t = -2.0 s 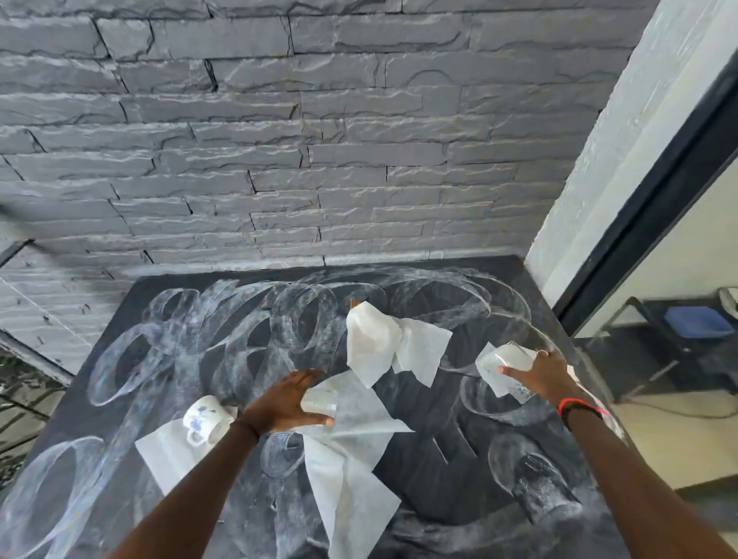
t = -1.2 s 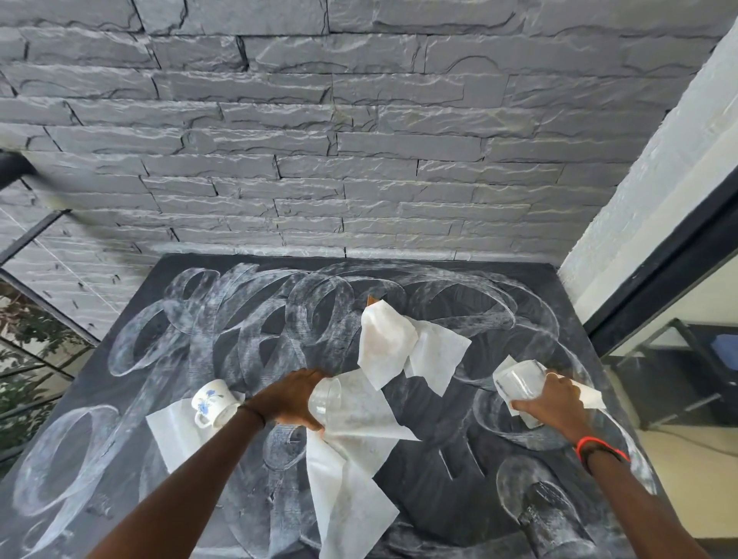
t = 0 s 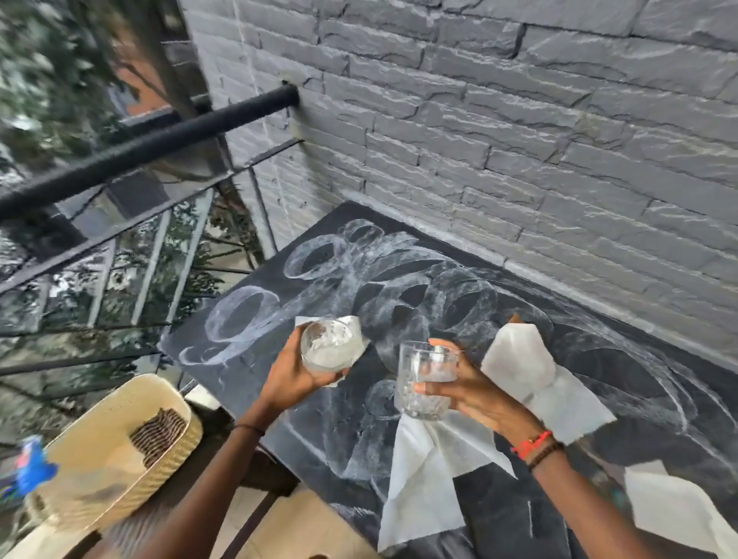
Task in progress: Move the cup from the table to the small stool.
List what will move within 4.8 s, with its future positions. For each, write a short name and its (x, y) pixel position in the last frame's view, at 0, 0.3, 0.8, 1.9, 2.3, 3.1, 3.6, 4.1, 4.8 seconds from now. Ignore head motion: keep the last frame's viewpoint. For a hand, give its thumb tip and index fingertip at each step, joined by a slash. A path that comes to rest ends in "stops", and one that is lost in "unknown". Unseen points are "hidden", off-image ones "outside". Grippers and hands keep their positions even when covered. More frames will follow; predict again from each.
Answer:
clear drinking glass: (327, 347) (256, 387) (173, 515) (162, 558) (154, 558) outside outside (143, 557) (143, 557)
clear patterned drinking glass: (424, 378) (337, 388) (233, 449) (204, 500) (201, 506) (196, 507) (196, 508) (186, 505) (186, 505)
left hand: (347, 373)/(325, 328) (254, 423)/(224, 375) (135, 550)/(94, 511) outside/(92, 542) outside/(94, 537) outside/(80, 553) outside/(68, 555) outside (176, 410)/(193, 417)
right hand: (419, 398)/(424, 346) (312, 423)/(319, 363) (177, 502)/(193, 441) (165, 537)/(166, 486) (164, 542)/(159, 494) (153, 548)/(156, 493) (152, 552)/(159, 493) (170, 554)/(185, 490) (241, 436)/(240, 423)

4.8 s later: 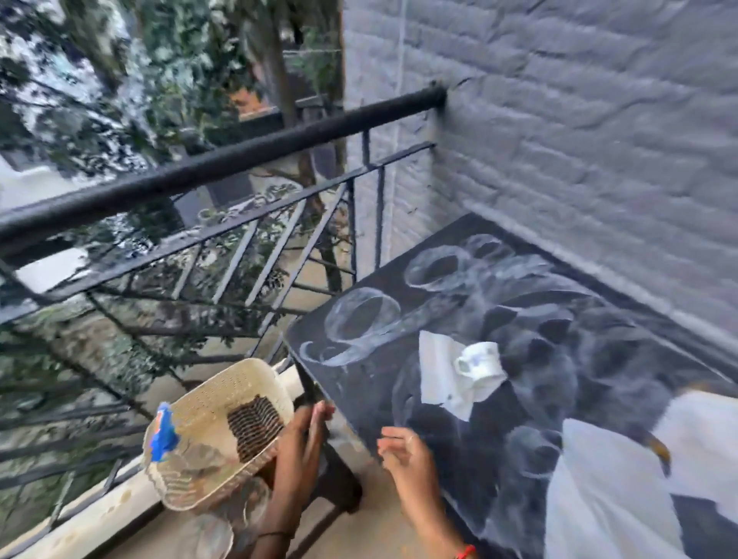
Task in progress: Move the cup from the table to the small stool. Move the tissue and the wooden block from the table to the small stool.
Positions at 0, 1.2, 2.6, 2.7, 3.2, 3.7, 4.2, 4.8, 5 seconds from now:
white floral teacup: (480, 362) (497, 352) (294, 472) (294, 478) (289, 487) (288, 481) (292, 481) (292, 481) hidden
white tissue: (445, 375) (462, 385) (450, 370) stops
left hand: (322, 407)/(334, 418) (452, 360)/(464, 350) (245, 510)/(250, 503) (247, 513)/(254, 510) (249, 508)/(258, 508) (242, 506)/(251, 506) (261, 435)/(279, 439) (522, 373)/(531, 392) (620, 389)/(618, 412)
right hand: (379, 453)/(380, 438) (477, 360)/(497, 363) (300, 497)/(290, 454) (301, 497)/(288, 459) (300, 499)/(278, 472) (312, 481)/(278, 456) (315, 491)/(299, 480) (582, 470)/(582, 449) (703, 504)/(710, 486)

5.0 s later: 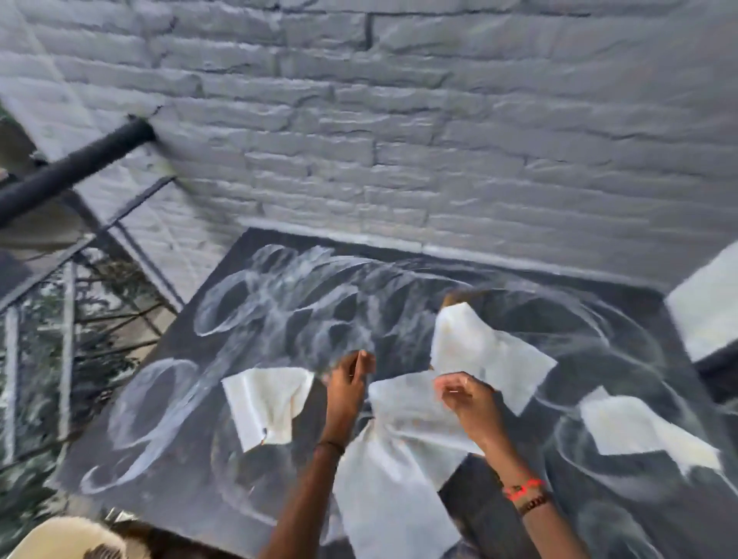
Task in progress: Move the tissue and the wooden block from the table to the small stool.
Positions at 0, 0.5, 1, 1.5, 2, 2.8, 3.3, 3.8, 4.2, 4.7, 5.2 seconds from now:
wooden napkin holder: (453, 300) (453, 300) (463, 312) (463, 325) (458, 311) (422, 307) (390, 285) (395, 291) stops
white tissue: (461, 342) (461, 342) (455, 351) (450, 353) (425, 359) (416, 403) (416, 403) (416, 403) (415, 404) (421, 406) (421, 388)
left hand: (363, 353)/(373, 369) (428, 316)/(433, 315) (451, 300)/(442, 308) (440, 304)/(436, 307) (432, 290)/(432, 293) (390, 305)/(385, 309) (360, 302)/(365, 303) (373, 322)/(372, 331) (391, 346)/(391, 350) (394, 353)/(399, 354) (422, 346)/(427, 345)
right hand: (444, 401)/(436, 389) (484, 333)/(492, 325) (476, 343)/(480, 336) (471, 355)/(468, 345) (438, 402)/(424, 391) (421, 315)/(441, 295) (386, 296)/(408, 288) (416, 300)/(423, 309) (423, 384)/(443, 387) (455, 391)/(474, 406) (454, 370)/(458, 374)

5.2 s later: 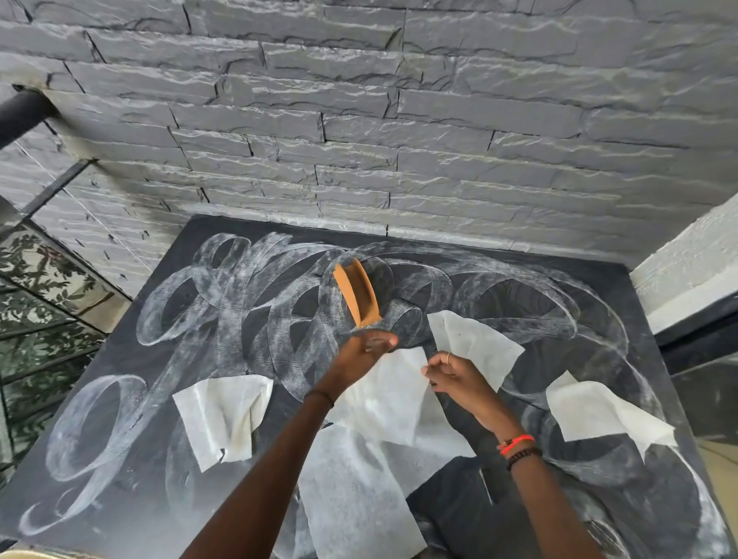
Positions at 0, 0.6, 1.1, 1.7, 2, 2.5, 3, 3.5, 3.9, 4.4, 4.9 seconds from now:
white tissue: (386, 395) (424, 385) (402, 380) (402, 356) (400, 353) (402, 328) (419, 297) (369, 334) (329, 364) (309, 385) (314, 379)
white tissue: (477, 346) (477, 346) (477, 346) (478, 352) (501, 333) (546, 410) (451, 383) (439, 351) (372, 338) (351, 356) (353, 350)
white tissue: (429, 449) (429, 449) (429, 449) (429, 449) (429, 449) (429, 449) (429, 449) (429, 449) (429, 449) (406, 433) (453, 417)
left hand: (389, 345)/(395, 343) (431, 350)/(426, 352) (408, 337)/(409, 341) (407, 319)/(416, 328) (404, 312)/(414, 320) (404, 293)/(413, 304) (418, 318)/(431, 326) (423, 321)/(433, 329) (359, 309)/(365, 315) (337, 324)/(347, 333) (339, 316)/(352, 323)
right hand: (421, 372)/(426, 376) (440, 327)/(442, 327) (493, 354)/(488, 352) (515, 344)/(516, 349) (533, 310)/(536, 311) (473, 342)/(468, 338) (430, 299)/(431, 297) (428, 279)/(430, 279) (467, 368)/(460, 372) (431, 403)/(434, 405) (471, 373)/(471, 343)

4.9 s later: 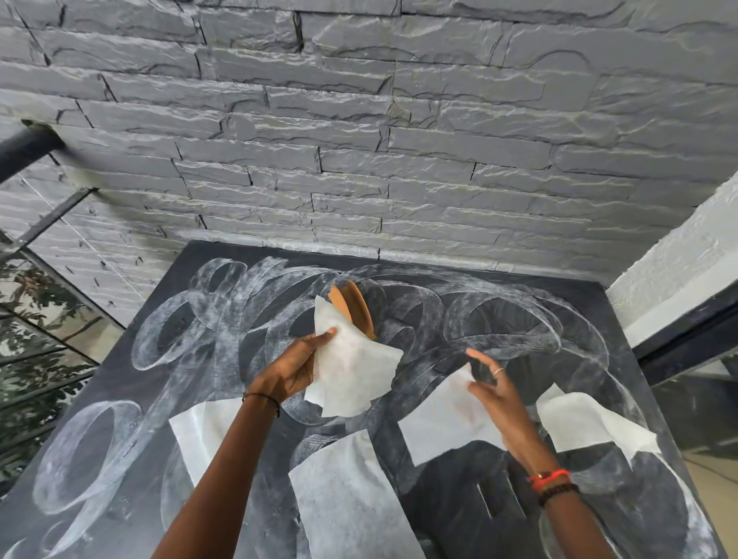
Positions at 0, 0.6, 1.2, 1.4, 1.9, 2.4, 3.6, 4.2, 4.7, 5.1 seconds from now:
white tissue: (352, 367) (401, 427) hidden hidden hidden hidden hidden hidden hidden hidden
white tissue: (452, 417) (398, 344) (389, 391) (379, 392) (367, 413) (361, 424) hidden hidden hidden hidden
white tissue: (352, 501) (352, 501) (352, 501) (352, 501) (351, 514) (374, 507) (405, 409) (400, 403) (314, 373) (263, 354)
white tissue: (202, 432) (202, 432) (202, 432) (202, 432) (202, 432) (202, 432) (202, 432) (202, 432) (202, 432) (221, 451)
left hand: (338, 335)/(349, 341) (389, 354)/(406, 353) (382, 358)/(389, 354) (374, 354)/(380, 353) (367, 359)/(372, 354) (360, 362)/(368, 362) (363, 347)/(394, 365) (378, 385)/(390, 380) (292, 357)/(307, 353) (233, 345)/(249, 342)
right hand: (465, 386)/(463, 357) (419, 323)/(426, 285) (422, 365)/(434, 334) (461, 379)/(461, 389) (391, 504)/(397, 506) (375, 500)/(394, 486) (419, 409)/(417, 385) (448, 370)/(448, 363) (317, 424)/(315, 407) (262, 414)/(258, 414)

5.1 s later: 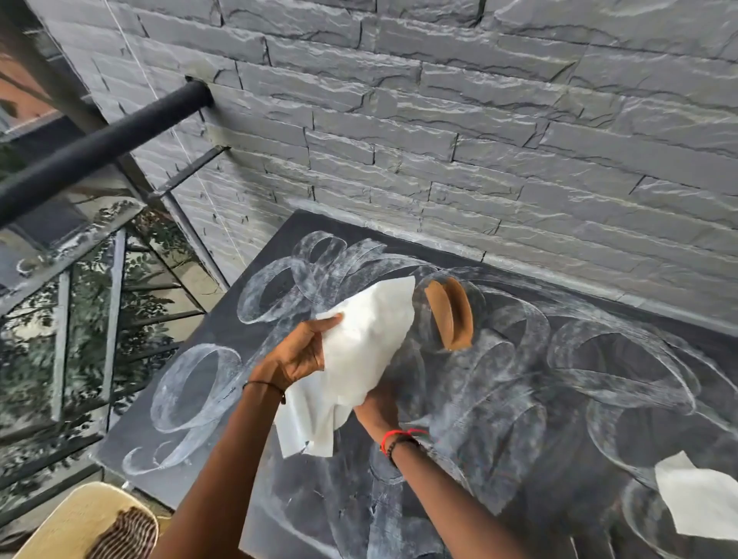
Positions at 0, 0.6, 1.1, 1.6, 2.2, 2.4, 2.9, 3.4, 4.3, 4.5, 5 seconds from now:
white tissue: (368, 338) (385, 324) (458, 363) hidden hidden hidden hidden hidden hidden hidden hidden
white tissue: (309, 420) (427, 411) (640, 525) (560, 457) (559, 441) (534, 425) (576, 439) (578, 439) (556, 439) (558, 447) hidden
white tissue: (700, 498) (700, 498) (700, 498) (700, 498) (700, 498) (700, 498) (705, 501) outside (730, 437) (671, 382) (600, 412)
left hand: (343, 323)/(357, 323) (366, 312)/(375, 307) (436, 339)/(449, 343) (503, 398)/(536, 413) (540, 413)/(552, 415) (522, 398)/(535, 400) (564, 410)/(574, 413) (570, 414)/(575, 415) (544, 402)/(556, 409) (554, 401)/(571, 411) (564, 387)/(579, 404)
right hand: (352, 395)/(348, 394) (460, 384)/(462, 381) (552, 415)/(550, 407) (536, 377)/(531, 379) (628, 349)/(623, 350) (718, 397)/(713, 398) (711, 505)/outside outside (710, 382)/(708, 391) (617, 439)/(613, 413) (560, 465)/(562, 443)

